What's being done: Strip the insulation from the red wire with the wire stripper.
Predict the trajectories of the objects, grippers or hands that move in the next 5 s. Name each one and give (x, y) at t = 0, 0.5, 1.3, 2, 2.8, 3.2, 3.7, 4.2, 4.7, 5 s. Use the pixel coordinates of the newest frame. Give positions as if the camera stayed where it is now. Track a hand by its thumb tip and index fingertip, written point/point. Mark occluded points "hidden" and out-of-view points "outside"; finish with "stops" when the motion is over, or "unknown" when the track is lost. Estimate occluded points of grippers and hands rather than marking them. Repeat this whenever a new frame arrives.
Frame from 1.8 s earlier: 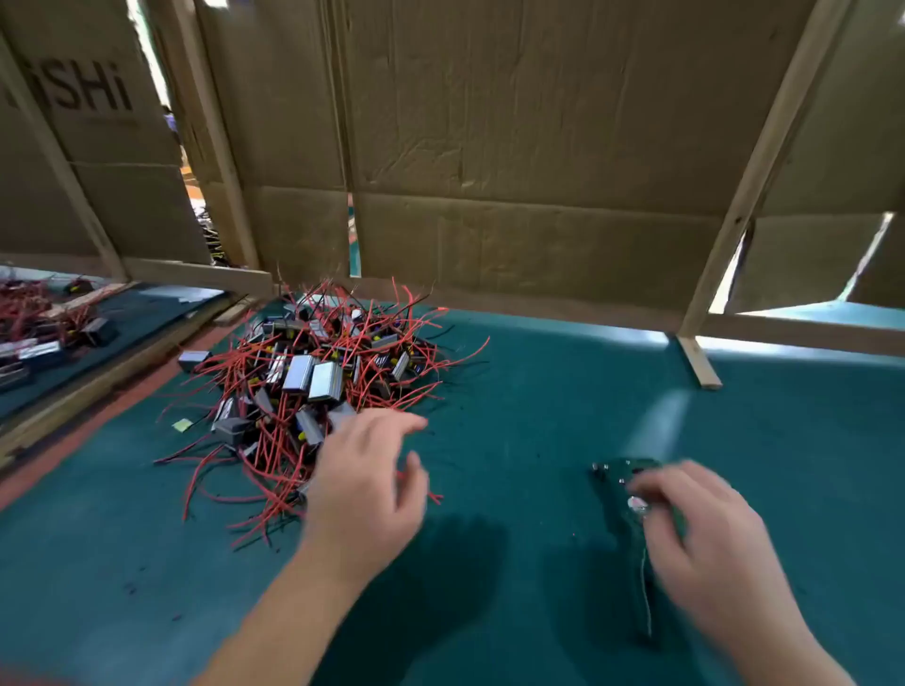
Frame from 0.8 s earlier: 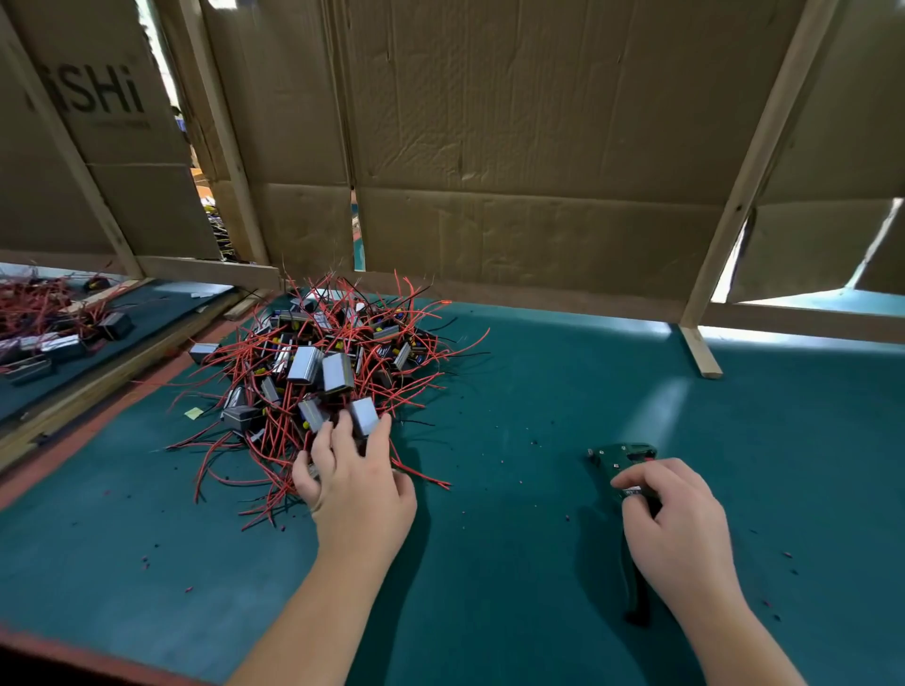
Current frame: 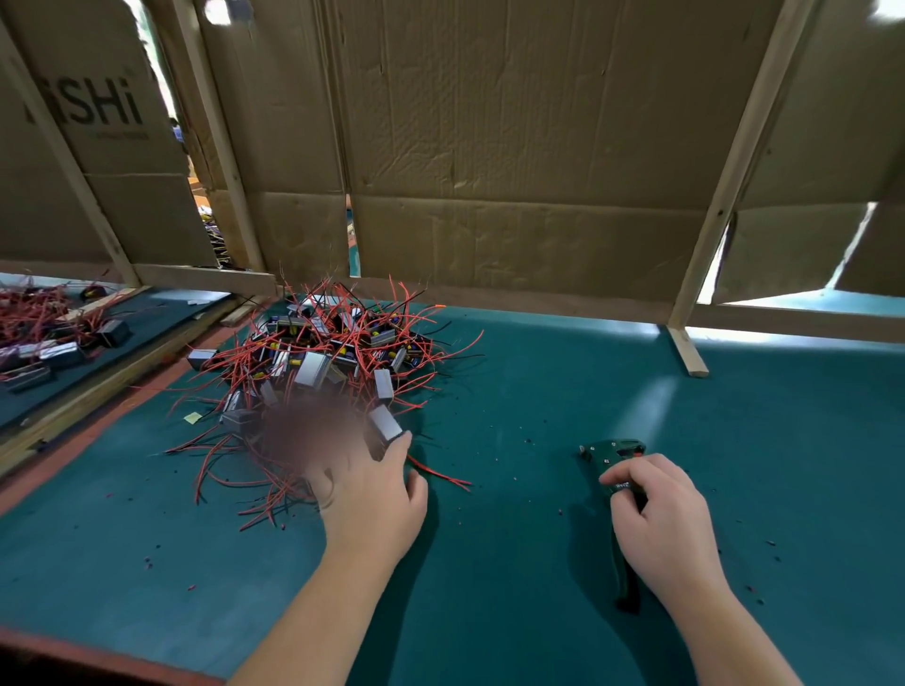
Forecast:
green wire stripper: (622, 491) (622, 491) (621, 498) (593, 405) (564, 438) (547, 457) (561, 455) (583, 449) (546, 454) (542, 456)
small module with red and black wires: hidden (454, 407) (473, 417) (489, 425) (461, 419) (448, 415) hidden hidden hidden hidden
left hand: (414, 466)/(408, 428) (446, 496)/(464, 426) (492, 474)/(509, 448) (490, 395)/(498, 387) unknown
right hand: (629, 494)/(602, 490) (627, 495)/(601, 486) (576, 533)/(646, 525) (584, 428)/(551, 415) unknown

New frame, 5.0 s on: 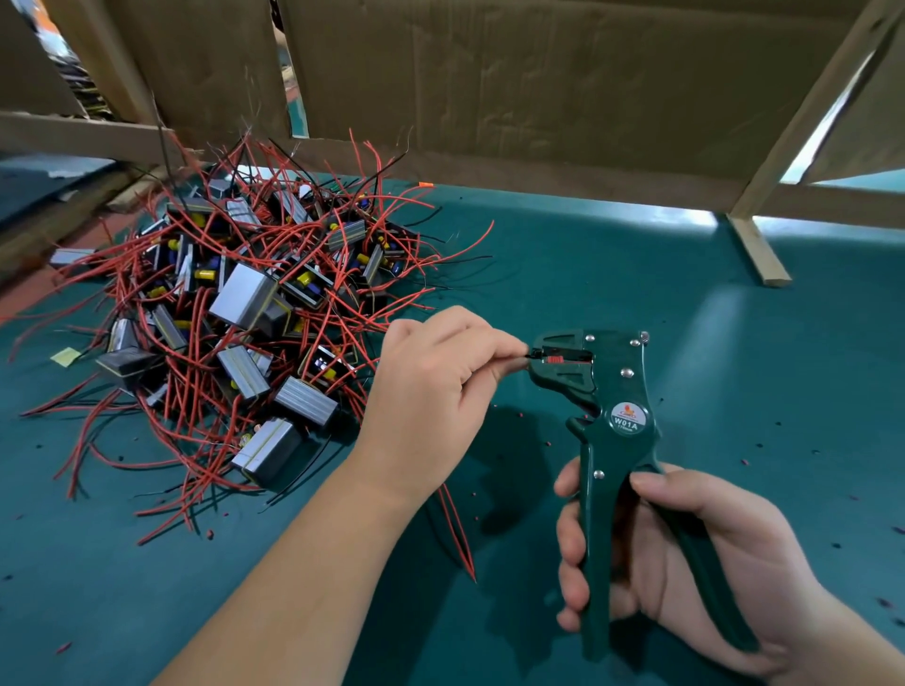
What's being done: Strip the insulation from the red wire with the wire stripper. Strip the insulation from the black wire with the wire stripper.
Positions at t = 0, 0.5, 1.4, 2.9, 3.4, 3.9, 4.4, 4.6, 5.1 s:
green wire stripper: (621, 440) (623, 442) (655, 422) (802, 375) (724, 374) (656, 395) (623, 420) (685, 396) (651, 407)
small module with red and black wires: hidden hidden (487, 379) (740, 335) stops
small module with red and black wires: hidden hidden hidden (433, 397) (542, 392) (569, 402) (520, 420) (474, 409) hidden
left hand: (518, 351)/(521, 351) (518, 365)/(520, 355) (534, 396)/(498, 371) (399, 337)/(397, 304) (508, 366)/(483, 357) (536, 359)/(487, 418) (503, 323)/(511, 341) (484, 314)/(509, 324) (546, 361)/(552, 367)
right hand: (626, 482)/(548, 485) (629, 487)/(560, 490) (624, 458)/(603, 491) (731, 383)/(752, 386) (718, 433)/(626, 356) (661, 473)/(554, 389) (621, 507)/(530, 402) (678, 439)/(584, 367) (660, 495)/(569, 424)

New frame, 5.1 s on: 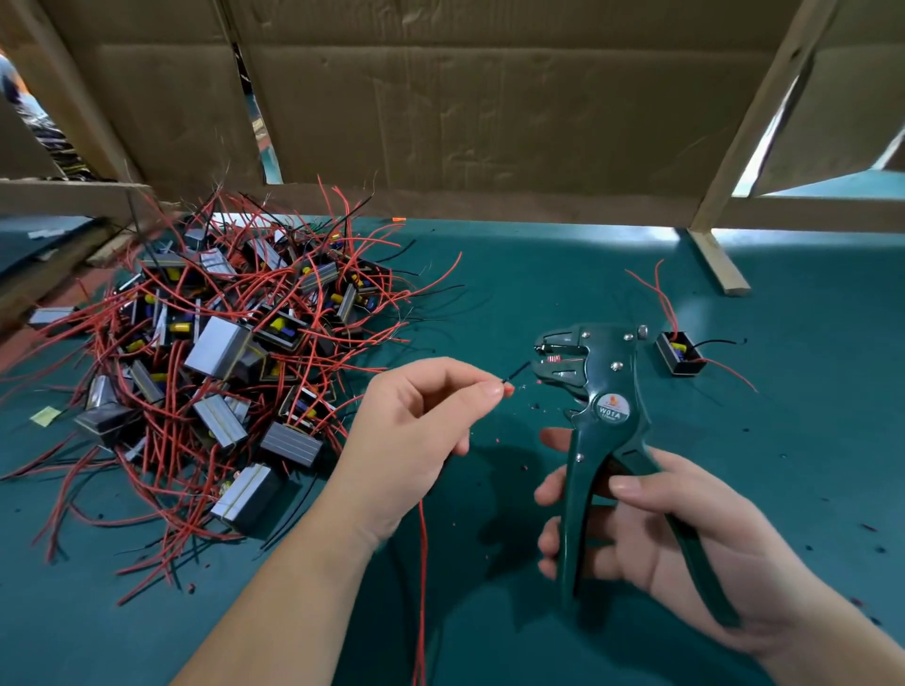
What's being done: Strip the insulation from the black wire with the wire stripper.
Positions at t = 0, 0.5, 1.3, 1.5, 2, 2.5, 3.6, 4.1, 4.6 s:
green wire stripper: (607, 429) (598, 457) (601, 463) (602, 464) (630, 431) (603, 442) (633, 426) (615, 440) (611, 446)
left hand: (506, 390)/(512, 396) (490, 385)/(496, 392) (492, 391)/(489, 390) (491, 395)/(489, 391) (500, 403)/(500, 423) (497, 395)/(488, 409) (535, 427)/(538, 435) (477, 372)/(481, 364) (488, 372)/(485, 389)
right hand: (615, 515)/(537, 449) (597, 539)/(525, 485) (591, 531)/(542, 517) (589, 532)/(548, 517) (620, 471)/(565, 477) (617, 514)/(526, 474) (621, 507)/(545, 421) (620, 520)/(530, 433) unknown

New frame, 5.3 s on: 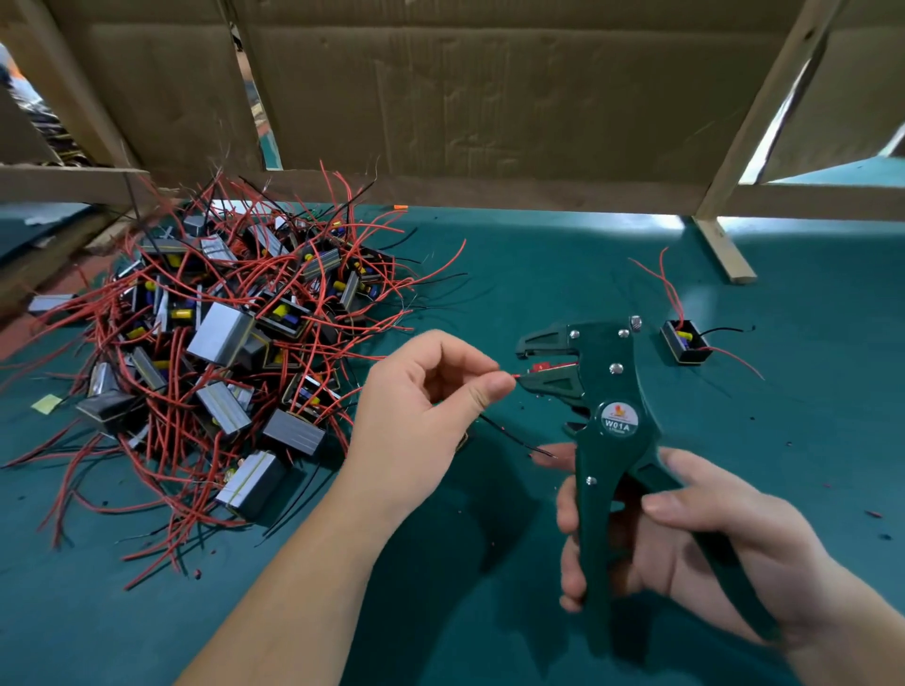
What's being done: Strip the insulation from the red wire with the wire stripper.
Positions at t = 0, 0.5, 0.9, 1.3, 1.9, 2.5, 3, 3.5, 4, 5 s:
green wire stripper: (614, 441) (612, 451) (611, 454) (636, 412) (572, 450) (733, 363) (615, 430) (610, 441) (615, 444) (581, 450)
small module with red and black wires: hidden hidden hidden hidden (513, 423) (617, 403) (732, 381) stops
left hand: (510, 378)/(504, 373) (511, 383)/(502, 377) (513, 389)/(497, 386) (505, 406)/(496, 373) (492, 378)/(481, 340) (382, 378)/(390, 381) (483, 363)/(489, 365) (494, 360)/(510, 349) (495, 365)/(510, 357) (468, 348)/(479, 349)
right hand: (604, 467)/(538, 426) (611, 534)/(544, 487) (602, 537)/(555, 504) (617, 465)/(562, 434) (583, 560)/(493, 457) (657, 417)/(668, 383) (610, 492)/(536, 419) (597, 509)/(535, 449) (591, 496)/(542, 466) (584, 530)/(514, 482)

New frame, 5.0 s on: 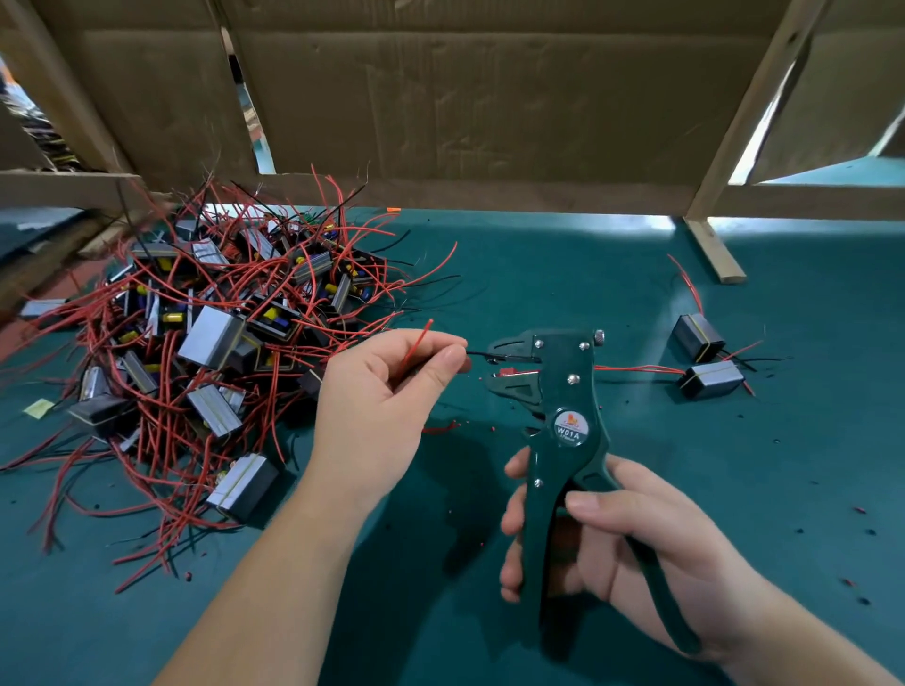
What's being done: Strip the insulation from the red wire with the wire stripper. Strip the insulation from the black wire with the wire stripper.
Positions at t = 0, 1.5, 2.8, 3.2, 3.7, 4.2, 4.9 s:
green wire stripper: (566, 448) (609, 435) (711, 364) (704, 368) (715, 368) (633, 393) (593, 419)
small module with red and black wires: (312, 386) (312, 386) hidden (441, 380) (444, 411) (427, 408) (436, 430)
left hand: (457, 349)/(466, 350) (470, 362)/(484, 360) (371, 401)/(383, 365) (485, 380)/(460, 317) (429, 427)/(481, 336) (473, 404)/(485, 396) (466, 346)/(479, 335)
right hand: (565, 527)/(501, 481) (567, 472)/(554, 478) (654, 407)/(649, 363) (652, 409)/(634, 342) (665, 413)/(644, 338) (613, 458)/(559, 378) (592, 491)/(516, 413)

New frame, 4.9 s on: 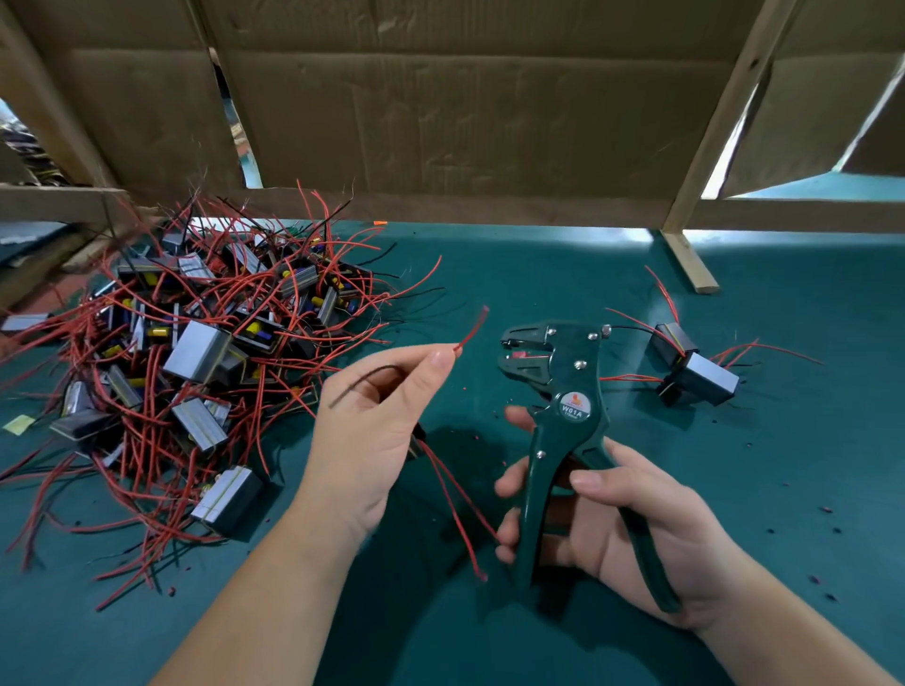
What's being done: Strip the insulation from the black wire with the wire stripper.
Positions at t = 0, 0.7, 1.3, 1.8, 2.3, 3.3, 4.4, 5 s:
green wire stripper: (568, 426) (583, 441) (590, 439) (616, 408) (559, 441) (578, 457) (596, 417) (588, 412)
small module with red and black wires: (416, 438) hidden hidden hidden hidden (426, 414) (437, 416) (485, 438)
left hand: (447, 357)/(460, 347) (443, 359)/(440, 350) (447, 362)/(444, 355) (420, 356)/(451, 350) (428, 354)/(422, 375) (416, 335)/(440, 356) (367, 323)/(435, 326) (369, 317)/(444, 331)
right hand: (566, 495)/(497, 421) (564, 500)/(515, 450) (562, 505)/(529, 472) (609, 464)/(542, 418) (572, 497)/(494, 467) (554, 493)/(509, 487) (591, 447)/(513, 424) (583, 467)/(516, 425)

